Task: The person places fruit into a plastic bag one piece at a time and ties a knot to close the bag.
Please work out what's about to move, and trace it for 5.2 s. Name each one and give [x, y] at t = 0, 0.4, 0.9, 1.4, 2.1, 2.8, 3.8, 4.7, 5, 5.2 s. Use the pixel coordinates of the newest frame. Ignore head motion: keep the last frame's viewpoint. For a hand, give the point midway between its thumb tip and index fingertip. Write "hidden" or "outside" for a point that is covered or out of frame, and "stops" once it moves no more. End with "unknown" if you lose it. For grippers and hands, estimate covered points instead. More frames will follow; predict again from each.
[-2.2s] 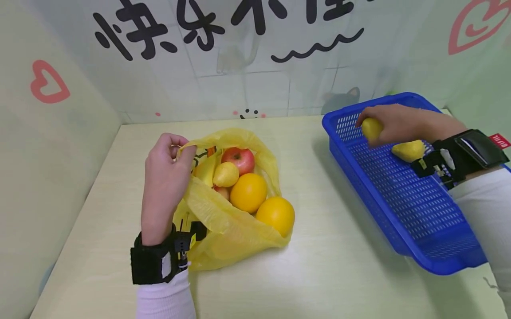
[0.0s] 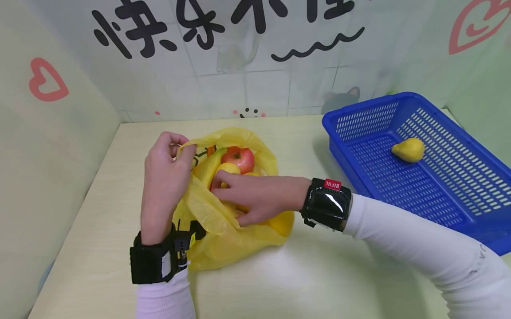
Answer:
yellow pear: [409, 151] [409, 151] [409, 151] [409, 151] [409, 151] [409, 151] [405, 150] [402, 142] [397, 134] [394, 124]
right hand: [221, 209] [203, 221] [200, 224] [200, 223] [232, 180] [355, 116] [386, 150] [385, 142] [378, 133] [375, 124]

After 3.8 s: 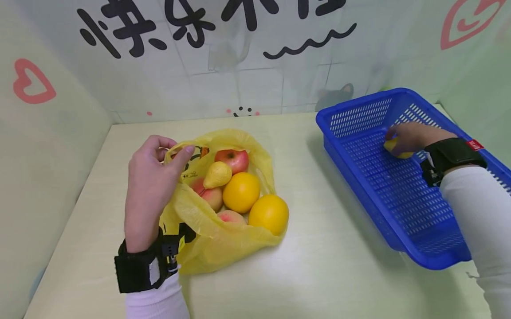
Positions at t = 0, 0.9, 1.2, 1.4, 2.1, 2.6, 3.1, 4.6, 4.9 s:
yellow pear: [398, 147] [396, 139] [390, 131] [387, 121] [322, 109] [269, 141] [233, 165] hidden hidden
right hand: [381, 146] [380, 139] [372, 130] [368, 121] [308, 108] [259, 137] [225, 162] [191, 204] [192, 204]

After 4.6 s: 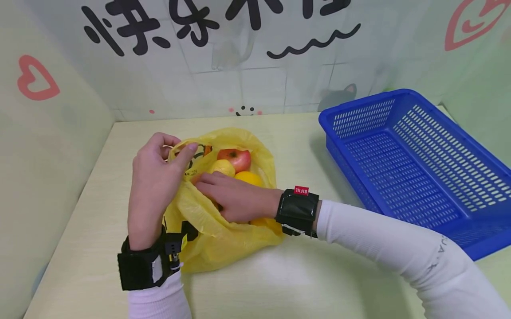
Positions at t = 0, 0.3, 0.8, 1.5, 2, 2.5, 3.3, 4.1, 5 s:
yellow plastic bag: [221, 223] [222, 223] [222, 222] [222, 224] [221, 222] [222, 221] [222, 221] [223, 219] [223, 201]
left hand: [189, 147] [189, 147] [188, 147] [188, 147] [188, 148] [191, 148] [191, 148] [192, 147] [251, 243]
right hand: [194, 203] [194, 203] [194, 202] [206, 184] [233, 163] [248, 160] [257, 153] [265, 112] [283, 105]

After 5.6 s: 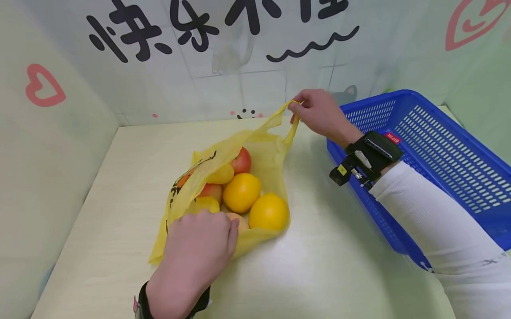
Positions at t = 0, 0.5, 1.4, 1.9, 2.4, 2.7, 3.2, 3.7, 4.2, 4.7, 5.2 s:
yellow plastic bag: [224, 200] [222, 199] [220, 193] [221, 192] [223, 195] [222, 195] [216, 195] [219, 196] [247, 200] [241, 190] [255, 174]
yellow pear: [207, 206] [207, 206] hidden hidden hidden hidden hidden hidden [221, 201] hidden hidden
left hand: [230, 232] [236, 240] [235, 225] [239, 214] [269, 236] [260, 205] [258, 190] [285, 269] [207, 247] [91, 91] [145, 73]
right hand: [285, 110] [286, 111] [292, 113] [289, 117] [287, 119] [288, 118] [286, 117] [297, 124] [323, 95] [329, 73] [326, 73]

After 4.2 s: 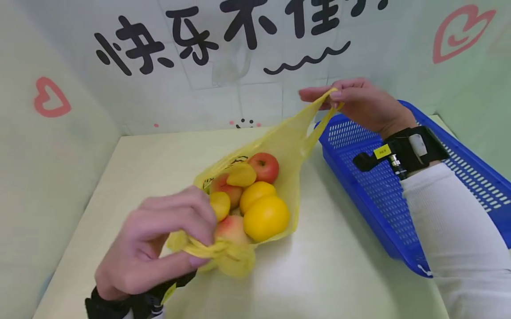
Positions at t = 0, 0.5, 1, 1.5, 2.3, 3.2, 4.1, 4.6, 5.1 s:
yellow plastic bag: [244, 204] [237, 194] [251, 179] [256, 181] [258, 180] [257, 182] [260, 182] [265, 186] [266, 189]
left hand: [205, 247] [101, 102] [149, 85] [211, 159] [210, 153] [217, 155] [215, 141] [214, 133] [221, 131]
right hand: [316, 105] [319, 85] [317, 85] [309, 86] [308, 144] [288, 134] [303, 123] [300, 130] [293, 120]

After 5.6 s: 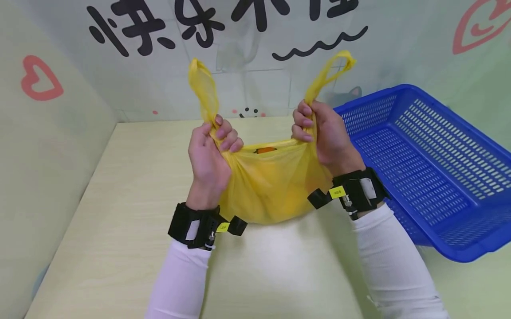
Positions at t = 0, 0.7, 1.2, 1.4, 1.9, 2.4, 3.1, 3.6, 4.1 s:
left hand: [213, 124] [238, 122] [266, 118] [267, 119] [261, 125] [256, 120] [257, 123] [258, 127] [265, 131]
right hand: [302, 109] [297, 99] [262, 115] [261, 122] [258, 127] [262, 115] [262, 114] stops

